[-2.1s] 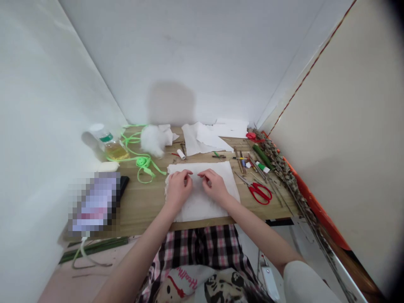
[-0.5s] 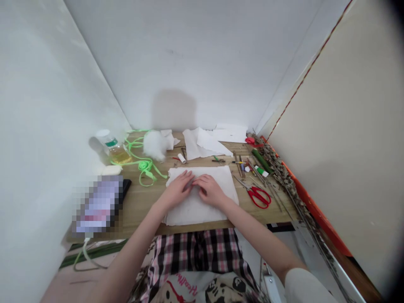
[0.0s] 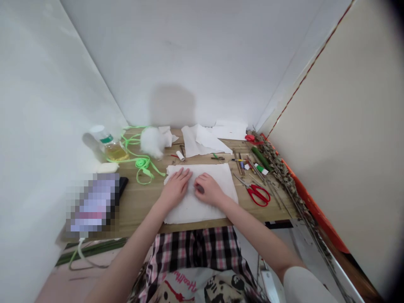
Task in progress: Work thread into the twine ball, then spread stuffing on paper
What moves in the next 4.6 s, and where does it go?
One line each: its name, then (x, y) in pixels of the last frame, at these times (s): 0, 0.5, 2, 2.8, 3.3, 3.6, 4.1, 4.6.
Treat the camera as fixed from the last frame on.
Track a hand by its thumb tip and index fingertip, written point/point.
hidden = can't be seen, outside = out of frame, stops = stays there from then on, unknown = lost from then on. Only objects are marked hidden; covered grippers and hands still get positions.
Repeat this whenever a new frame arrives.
left hand: (186, 182)/(192, 173) (185, 183)/(192, 173) (189, 187)/(192, 173) (187, 187)/(195, 174) (195, 188)/(198, 176) (193, 189)/(202, 185) (193, 186)/(195, 186) (188, 185)/(189, 172)
right hand: (197, 190)/(196, 190) (195, 188)/(193, 185) (198, 187)/(194, 189) (201, 188)/(200, 191) (209, 180)/(204, 178) (208, 181)/(202, 180) (207, 183)/(202, 188) (208, 183)/(200, 174)

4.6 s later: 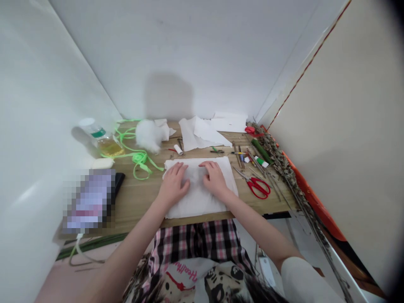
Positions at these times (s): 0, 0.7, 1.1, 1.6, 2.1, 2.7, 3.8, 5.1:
large wad of white stuffing: (148, 135) (148, 135) (148, 135) (148, 135) (148, 135) (148, 135) (176, 205) (166, 202)
left hand: (187, 180)/(187, 167) (193, 182)/(198, 180) (192, 182)/(195, 183) (189, 179)/(193, 164) (195, 187)/(202, 179) (191, 185)/(195, 170) unknown
right hand: (208, 177)/(199, 168) (205, 174)/(200, 171) (199, 178)/(195, 178) (197, 178)/(190, 172) (196, 166)/(191, 161) (147, 159)/(148, 153) (203, 226)/(212, 232) (194, 227)/(187, 225)

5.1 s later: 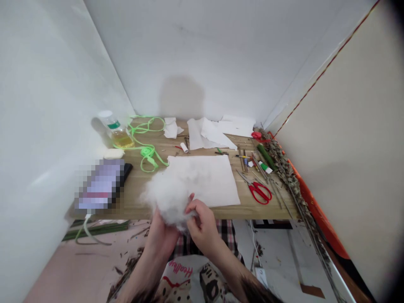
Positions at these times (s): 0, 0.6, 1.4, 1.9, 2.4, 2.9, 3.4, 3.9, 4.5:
large wad of white stuffing: (169, 194) (165, 187) (163, 176) (144, 124) (146, 128) (148, 134) stops
small tuft of white stuffing: hidden hidden (181, 215) (209, 214) (209, 194) (204, 198) (199, 205) (199, 204) (200, 200)
left hand: (170, 199)/(176, 194) (176, 193)/(173, 190) (171, 183)/(174, 177) (145, 122)/(148, 119) unknown
right hand: (192, 221)/(186, 217) (189, 223)/(182, 230) (192, 228)/(186, 237) (218, 217)/(214, 210) (210, 197)/(214, 187) (205, 201)/(209, 200) (203, 200)/(207, 198) (209, 195)/(211, 194) (211, 196)/(213, 196)

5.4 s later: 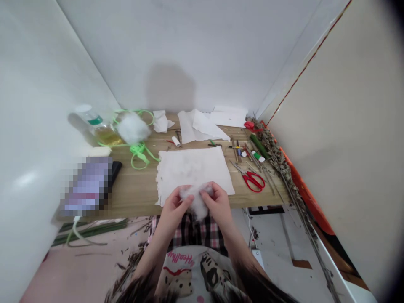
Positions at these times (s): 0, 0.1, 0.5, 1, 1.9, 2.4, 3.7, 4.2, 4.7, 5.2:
small tuft of white stuffing: (197, 199) (197, 200) (190, 195) (193, 198) (197, 195) (195, 193) (190, 180) stops
left hand: (194, 194)/(192, 189) (197, 196)/(194, 192) (187, 190)/(182, 191) (193, 196)/(190, 190) (195, 199)/(191, 186) (197, 196)/(193, 192) (186, 182)/(186, 178) (182, 181)/(181, 176) (185, 175)/(186, 174) (180, 175)/(181, 174)
right hand: (200, 192)/(202, 193) (199, 192)/(202, 190) (195, 208)/(199, 184) (204, 202)/(197, 194) (205, 199)/(201, 188) (203, 202)/(198, 185) (197, 183)/(190, 175) (197, 183)/(194, 172) (194, 174)/(188, 171) (198, 173)/(191, 169)

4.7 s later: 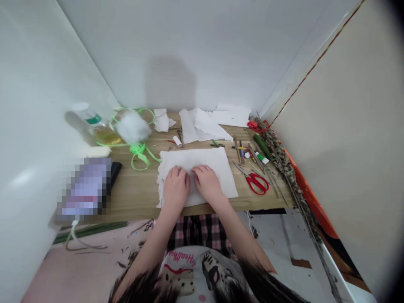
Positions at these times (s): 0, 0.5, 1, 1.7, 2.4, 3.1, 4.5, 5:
left hand: (187, 176)/(188, 175) (182, 176)/(183, 175) (187, 183)/(188, 172) (187, 181)/(180, 165) (186, 181)/(183, 173) (188, 183)/(187, 185) (185, 183)/(186, 185) (190, 189)/(190, 188)
right hand: (196, 175)/(190, 171) (201, 174)/(193, 170) (192, 180)/(188, 168) (200, 180)/(198, 165) (205, 178)/(201, 168) (200, 181)/(194, 179) (199, 183)/(198, 181) (199, 188)/(197, 181)

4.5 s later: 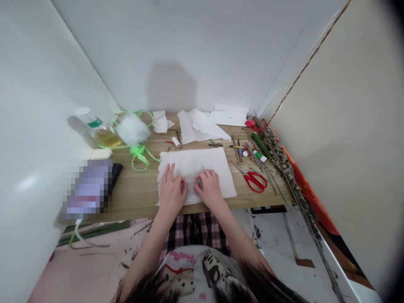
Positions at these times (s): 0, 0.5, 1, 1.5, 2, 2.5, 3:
left hand: (184, 183)/(184, 184) (189, 188)/(189, 187) (188, 184)/(186, 176) (185, 176)/(184, 177) (181, 175)/(180, 173) (182, 164)/(182, 165) (180, 163)/(179, 166)
right hand: (198, 182)/(196, 181) (197, 187)/(195, 180) (200, 184)/(196, 177) (192, 176)/(190, 175) (193, 175)/(193, 175) (188, 165)/(188, 164) (190, 165)/(189, 165)

